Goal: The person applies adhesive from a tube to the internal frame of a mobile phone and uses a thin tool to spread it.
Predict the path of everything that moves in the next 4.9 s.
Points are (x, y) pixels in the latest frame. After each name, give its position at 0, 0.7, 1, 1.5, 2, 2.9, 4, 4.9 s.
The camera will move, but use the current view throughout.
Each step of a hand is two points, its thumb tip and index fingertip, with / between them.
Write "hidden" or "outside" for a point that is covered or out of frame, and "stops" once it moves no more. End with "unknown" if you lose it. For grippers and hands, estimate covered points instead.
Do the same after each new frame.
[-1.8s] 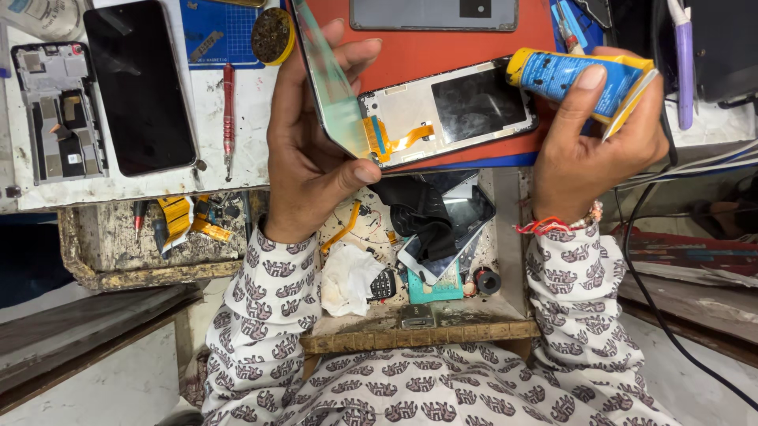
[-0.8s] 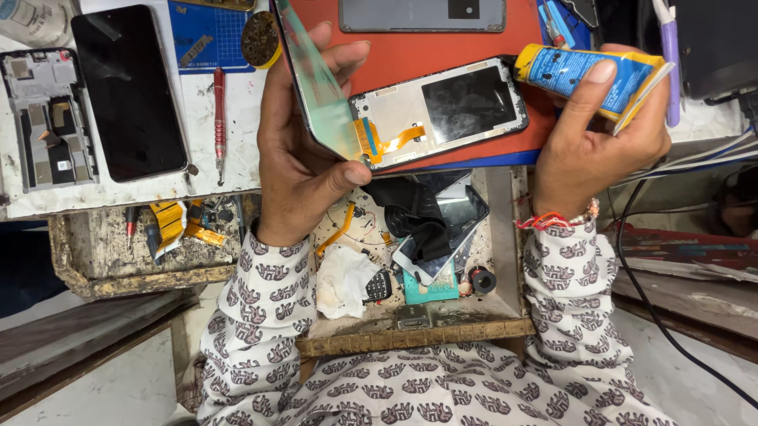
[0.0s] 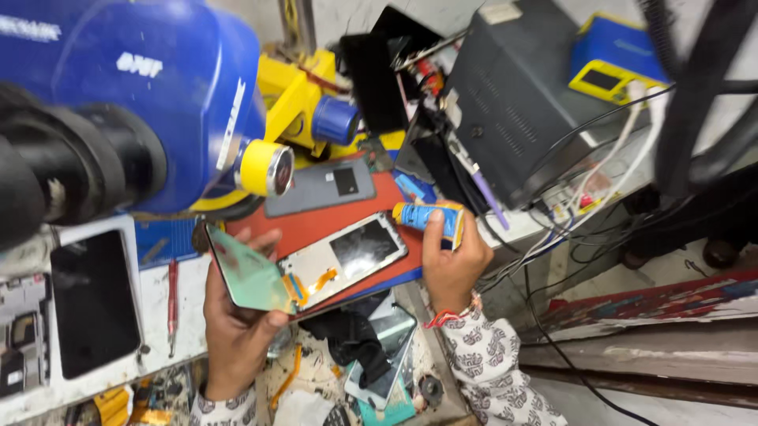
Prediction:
blue and yellow adhesive tube: (429, 219) (457, 177) (452, 174) (453, 166) (448, 181) stops
phone display panel with green backing: (249, 272) (238, 248) (243, 240) (247, 244) (252, 251) (247, 256) stops
left hand: (288, 311)/(241, 229) (276, 292)/(229, 213) (279, 275)/(232, 206) (279, 281)/(229, 209) (291, 305)/(246, 222) (294, 315)/(244, 233) stops
right hand: (437, 211)/(441, 204) (466, 176)/(458, 165) (461, 174)/(450, 164) (459, 160)/(445, 151) (451, 173)/(439, 171) (450, 173)/(441, 172) stops

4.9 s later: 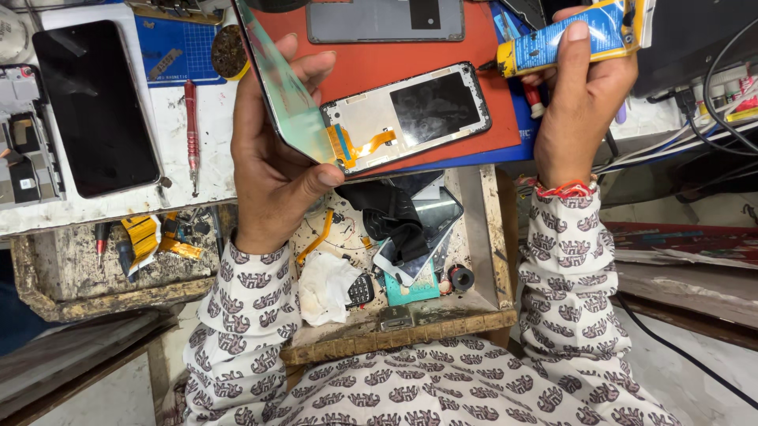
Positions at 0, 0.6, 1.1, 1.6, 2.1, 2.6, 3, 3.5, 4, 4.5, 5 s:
blue and yellow adhesive tube: (571, 39) (569, 40) (575, 45) (576, 48) (580, 49) (581, 53) (585, 55) (595, 60) (589, 62) stops
right hand: (582, 28)/(565, 27) (580, 28)/(560, 32) (584, 31)/(560, 39) (585, 32)/(564, 39) (590, 35)/(568, 44) (591, 40)/(572, 48) (593, 41)/(579, 48) (601, 48)/(586, 52) (595, 48)/(570, 60) (594, 53)/(588, 52) (593, 51)/(587, 54)

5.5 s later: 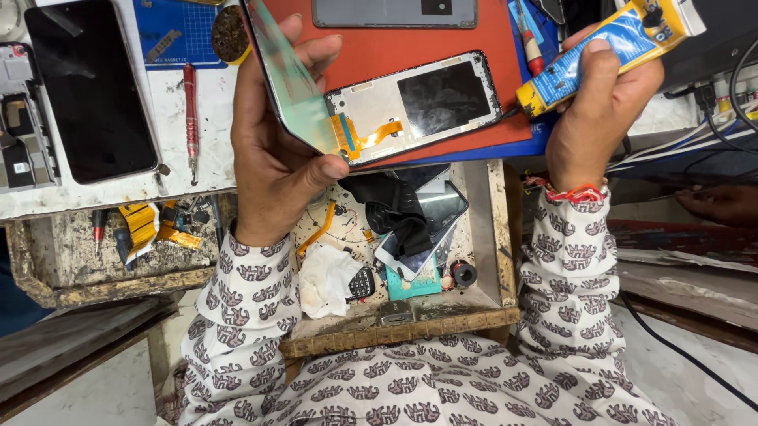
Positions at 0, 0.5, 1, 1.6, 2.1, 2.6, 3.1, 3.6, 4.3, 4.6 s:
blue and yellow adhesive tube: (604, 57) (560, 75) (621, 62) (462, 43) (410, 83) (411, 89) (412, 86) (422, 82) (445, 74) (458, 72)
phone display panel with green backing: (293, 78) (284, 110) (298, 85) (307, 54) (297, 57) (306, 71) (307, 71) (309, 73) stops
left hand: (345, 174)/(283, 38) (345, 164)/(278, 49) (343, 143)/(292, 36) (357, 154)/(287, 21) (347, 158)/(272, 31) (349, 163)/(273, 33) (349, 167)/(272, 34) (352, 166)/(278, 38) stops
right hand: (605, 42)/(593, 51) (557, 67)/(568, 57) (619, 62)/(604, 49) (457, 40)/(442, 39) (398, 85)/(397, 85) (396, 92)/(397, 93) (398, 92)/(400, 98) (406, 87)/(411, 91) (425, 78)/(432, 77) (443, 73)/(451, 74)

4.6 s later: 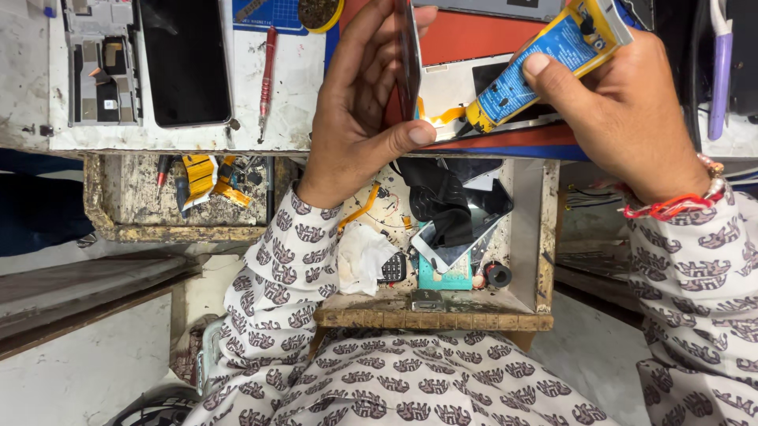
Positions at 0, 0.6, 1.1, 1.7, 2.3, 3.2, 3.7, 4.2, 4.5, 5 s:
blue and yellow adhesive tube: (548, 65) (555, 64) (559, 64) (572, 63) (592, 60) (630, 59) (646, 59) (670, 57) (683, 56) (697, 53)
left hand: (435, 138)/(387, 9) (434, 140)/(384, 14) (432, 139)/(382, 14) (433, 138)/(381, 13) (432, 141)/(383, 8) (430, 134)/(380, 2) (431, 135)/(379, 1) (428, 135)/outside stops
right hand: (534, 64)/(538, 67) (538, 60)/(542, 68) (542, 62)/(546, 73) (558, 58)/(560, 72) (578, 62)/(586, 80) (617, 52)/(618, 68) (638, 50)/(636, 53) (664, 49)/(654, 65) (678, 54)/(668, 53) (695, 46)/(673, 54)

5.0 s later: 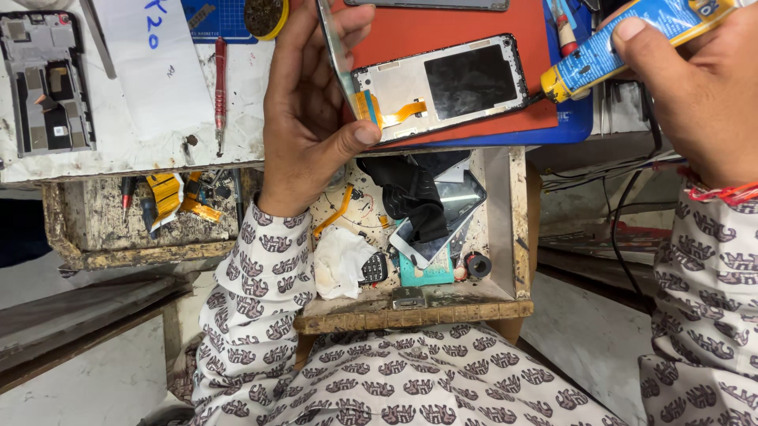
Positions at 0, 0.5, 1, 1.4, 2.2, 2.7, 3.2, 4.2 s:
blue and yellow adhesive tube: (635, 34) (679, 42) (666, 159) (634, 195) (591, 198) (546, 64) (449, 72) (442, 72)
phone display panel with green backing: (338, 49) (358, 51) (485, 43) (519, 37) (517, 58) (467, 80) stops
left hand: (378, 138)/(309, 5) (392, 129)/(332, 7) (471, 107)/outside (511, 90)/(486, 20) (526, 92)/(481, 38) (362, 132)/(288, 55) (397, 153)/(300, 72) (398, 151)/(312, 81)
right hand: (631, 28)/(613, 36) (717, 57)/(675, 57) (691, 160)/(652, 156) (655, 190)/(623, 182) (607, 190)/(577, 178) (537, 60)/(579, 31) (429, 59)/(437, 44) (423, 61)/(441, 38)

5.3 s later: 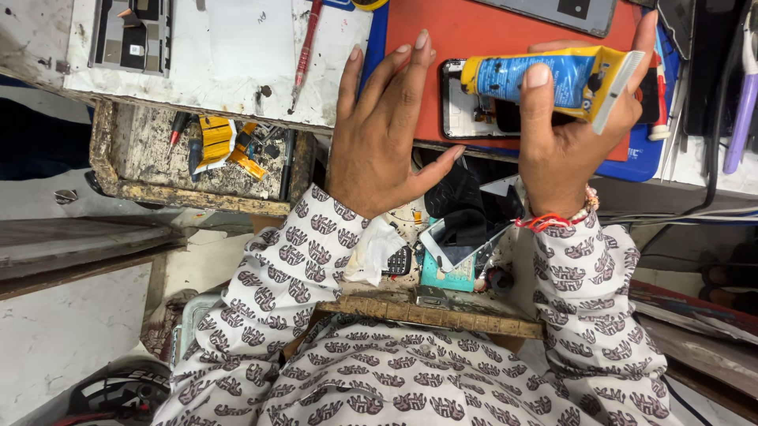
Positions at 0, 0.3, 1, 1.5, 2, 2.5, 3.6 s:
blue and yellow adhesive tube: (548, 82) (549, 85) (552, 94) (553, 94) (554, 99) (554, 101) (558, 105)
right hand: (540, 75)/(649, 25) (539, 81)/(647, 29) (543, 86)/(643, 31) (543, 80)/(638, 28) (543, 85)/(634, 27) stops

